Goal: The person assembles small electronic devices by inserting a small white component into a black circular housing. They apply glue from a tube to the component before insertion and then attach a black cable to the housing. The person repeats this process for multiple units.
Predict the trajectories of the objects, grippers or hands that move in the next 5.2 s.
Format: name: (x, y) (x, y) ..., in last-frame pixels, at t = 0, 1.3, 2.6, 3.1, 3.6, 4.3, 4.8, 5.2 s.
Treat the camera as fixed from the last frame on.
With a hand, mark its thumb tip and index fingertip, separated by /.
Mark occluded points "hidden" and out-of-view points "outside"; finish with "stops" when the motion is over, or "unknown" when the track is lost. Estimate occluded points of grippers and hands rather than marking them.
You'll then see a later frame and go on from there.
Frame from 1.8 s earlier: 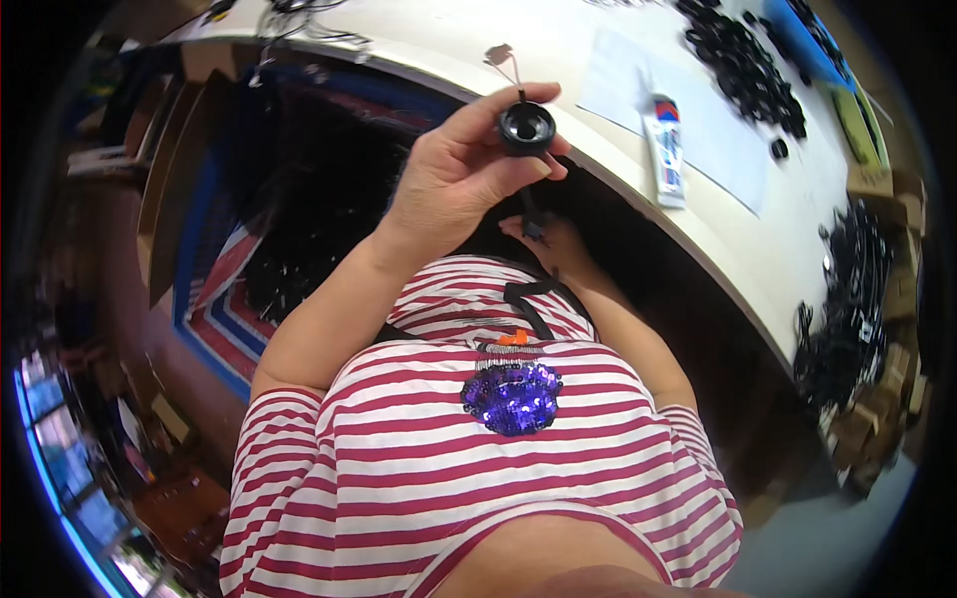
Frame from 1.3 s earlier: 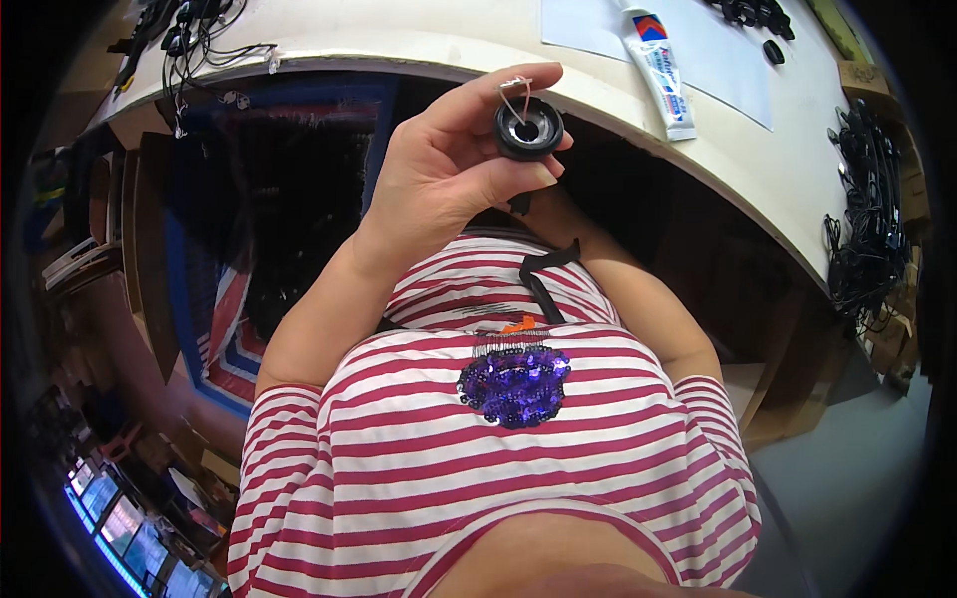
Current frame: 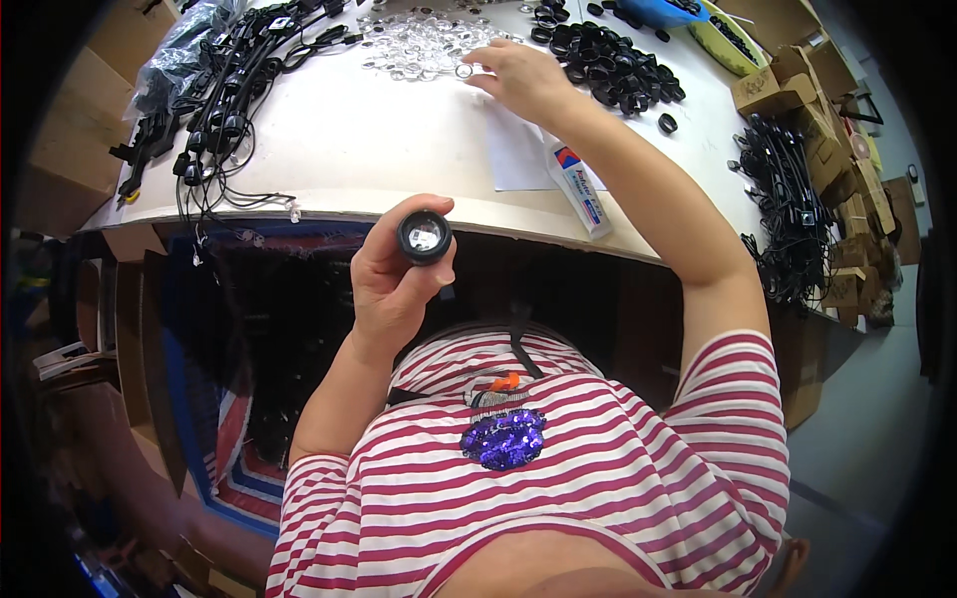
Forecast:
black gooseneck lamp with cable: (425, 236) (446, 193) (438, 169) (469, 182) (493, 193) (510, 210) (577, 230) (582, 236)
small clear lens: (464, 70) (698, 198) (687, 197) (668, 192) (668, 190) (666, 186) (606, 224) (606, 234)
left hand: (452, 267)/(443, 199) (434, 208)/(465, 153) (405, 169)/(470, 132) (449, 178)/(492, 162) (487, 203)/(512, 193) (508, 215)/(528, 210) (573, 249)/(582, 241) (576, 260)/(582, 245)
right hand: (476, 79)/(473, 64) (567, 267)/(570, 231) (658, 198)/(682, 179) (650, 197)/(660, 193) (650, 193)/(660, 191) (654, 189)/(660, 184) (618, 234)/(619, 205) (610, 251)/(600, 211)

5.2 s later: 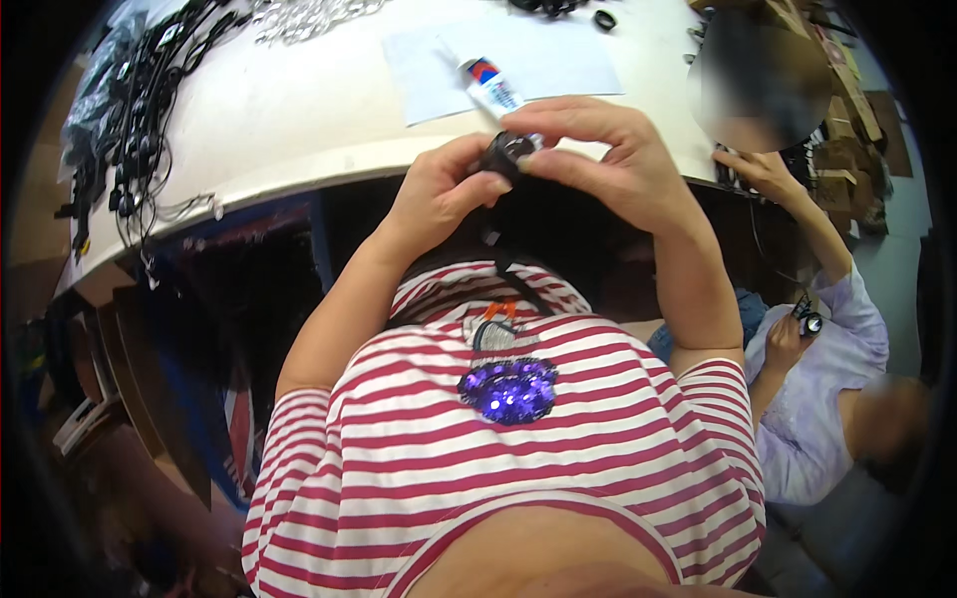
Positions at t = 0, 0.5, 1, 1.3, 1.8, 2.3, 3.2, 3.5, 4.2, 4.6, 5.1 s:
black gooseneck lamp with cable: (508, 152) (436, 136) (420, 140) (461, 131) (496, 142) (493, 159) (492, 154) (493, 150) (506, 138) (327, 45) (879, 176)
small clear lens: (522, 145) (471, 126) (447, 125) (471, 121) hidden hidden hidden hidden hidden hidden hidden
black ring cap: (604, 21) (602, 20) (554, 56) (570, 61) (519, 127) (512, 145) (506, 146) (512, 140) (529, 125) (312, 31) hidden
left hand: (505, 181)/(512, 163) (439, 162)/(455, 136) (429, 151)/(443, 135) (458, 155)/(477, 131) (487, 169)/(501, 154) (491, 184)/(504, 171) (478, 180)/(478, 160) (474, 174)/(475, 161) (505, 162)/(510, 133) (305, 78)/(384, 38) (317, 68)/(344, 36)
right hand: (537, 164)/(514, 120) (592, 30)/(595, 26) (554, 52)/(560, 70) (574, 68)/(574, 47) (529, 151)/(505, 105) (528, 172)/(496, 122) (509, 205)/(535, 150) (513, 189)/(539, 147) (521, 151)/(533, 111) (483, 216)/(471, 199) unknown

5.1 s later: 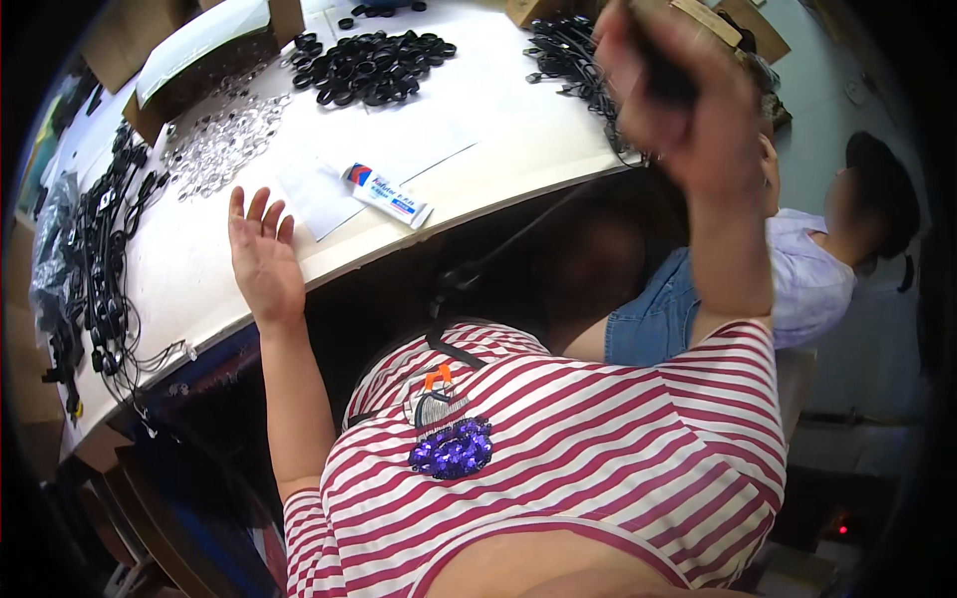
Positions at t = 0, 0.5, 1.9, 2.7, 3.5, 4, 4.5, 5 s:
black gooseneck lamp with cable: hidden hidden hidden hidden (44, 327) (301, 281) (213, 271) (237, 304)
left hand: (236, 217)/(248, 183) (268, 212)/(261, 184) (122, 285)/(110, 273) (114, 272)/(109, 281) unknown

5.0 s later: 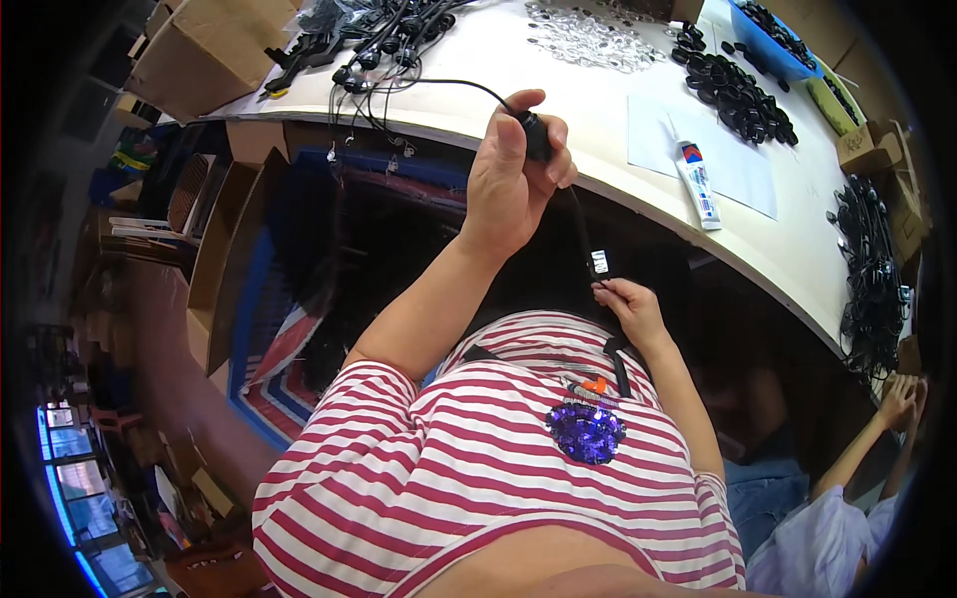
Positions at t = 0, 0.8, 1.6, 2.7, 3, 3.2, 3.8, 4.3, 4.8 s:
black gooseneck lamp with cable: (532, 138) (629, 272) (653, 314) (629, 311) (637, 317) (639, 315) (647, 310) (645, 311) hidden
left hand: (495, 122)/(542, 97) (635, 286)/(646, 260) (607, 245)/(607, 241) (581, 237)/(575, 243) (589, 253)/(582, 254) (608, 272)/(601, 273) (617, 247)/(614, 252) (619, 256)/(617, 257) (625, 243)/(624, 249)
right hand: (601, 294)/(598, 287) (649, 230)/(636, 222) (631, 262)/(625, 272) (613, 259)/(602, 264) (621, 267)/(612, 273) (635, 278)/(623, 284) (645, 258)/(632, 250) (643, 261)/(638, 253) (643, 267)/(645, 256)

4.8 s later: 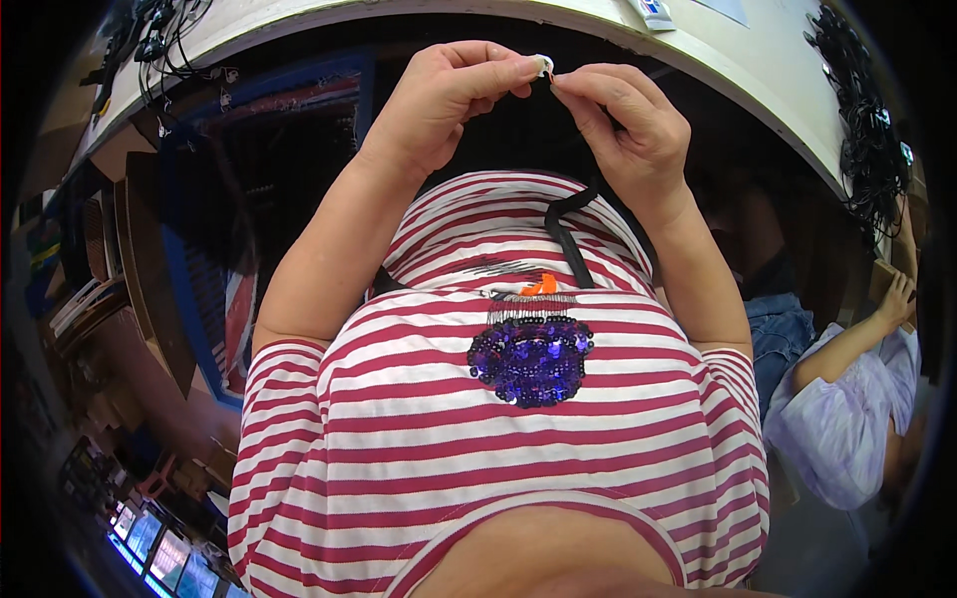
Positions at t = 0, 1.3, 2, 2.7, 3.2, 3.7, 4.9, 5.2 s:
black gooseneck lamp with cable: hidden (563, 145) (455, 45) (441, 15) (495, 34) (518, 55) (522, 64) (536, 46)
white glue tube: (650, 9) (650, 9) (650, 9) outside (580, 79) (593, 111) (591, 124) (665, 107)
left hand: (530, 66)/(532, 76) (503, 99)/(501, 56) (475, 57)/(486, 57) (513, 20)/(510, 13) (569, 57)/(567, 41) (591, 85)/(585, 63) (594, 96)/(586, 77) (590, 95)/(574, 21)
right hand: (569, 95)/(567, 78) (548, 63)/(533, 63) (562, 133)/(547, 122) outside (592, 49)/(593, 49) (580, 68)/(600, 80) (580, 75)/(608, 96) (660, 48)/(659, 77)

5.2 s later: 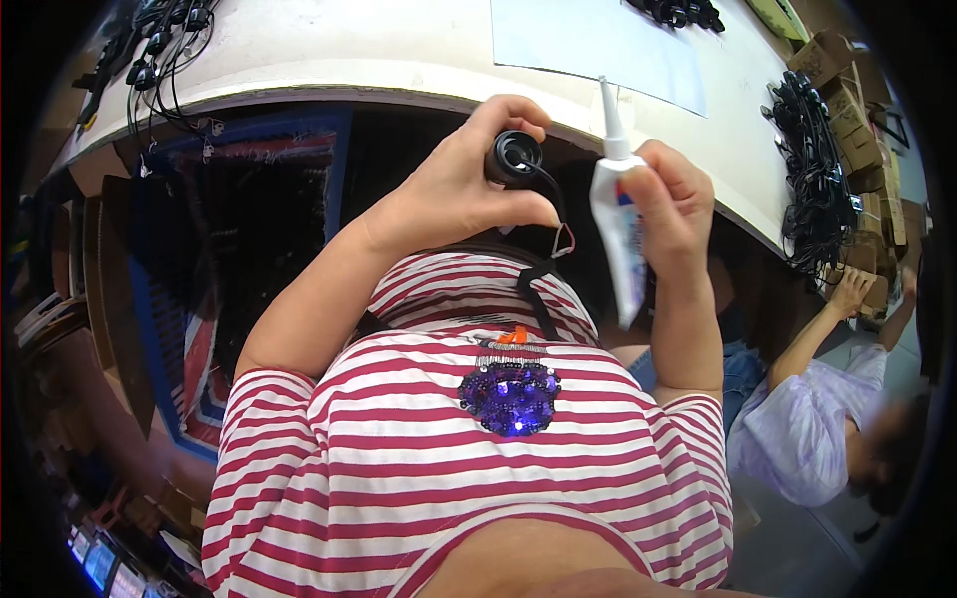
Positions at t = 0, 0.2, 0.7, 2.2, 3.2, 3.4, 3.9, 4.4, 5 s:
black gooseneck lamp with cable: (513, 157) (512, 146) (498, 176) (513, 136) (504, 93) (521, 101) (547, 130) (548, 129) (516, 159)
white glue tube: (619, 224) (687, 230) (668, 253) (634, 111) (641, 87) stops
left hand: (556, 209)/(549, 131) (533, 185)/(540, 146) (539, 212)/(517, 196) (525, 159)/(538, 134) (557, 110)/(567, 52) (581, 123)/(584, 68) (613, 180)/(623, 111) (596, 182)/(612, 108) (516, 154)/(557, 149)
right hand: (623, 169)/(617, 192) (689, 162)/(660, 198) (629, 175)/(647, 243) (624, 69)/(611, 63) (484, 203)/(487, 200) (491, 209)/(504, 208) (477, 218)/(474, 213) (471, 220)/(467, 204) (499, 191)/(495, 196)

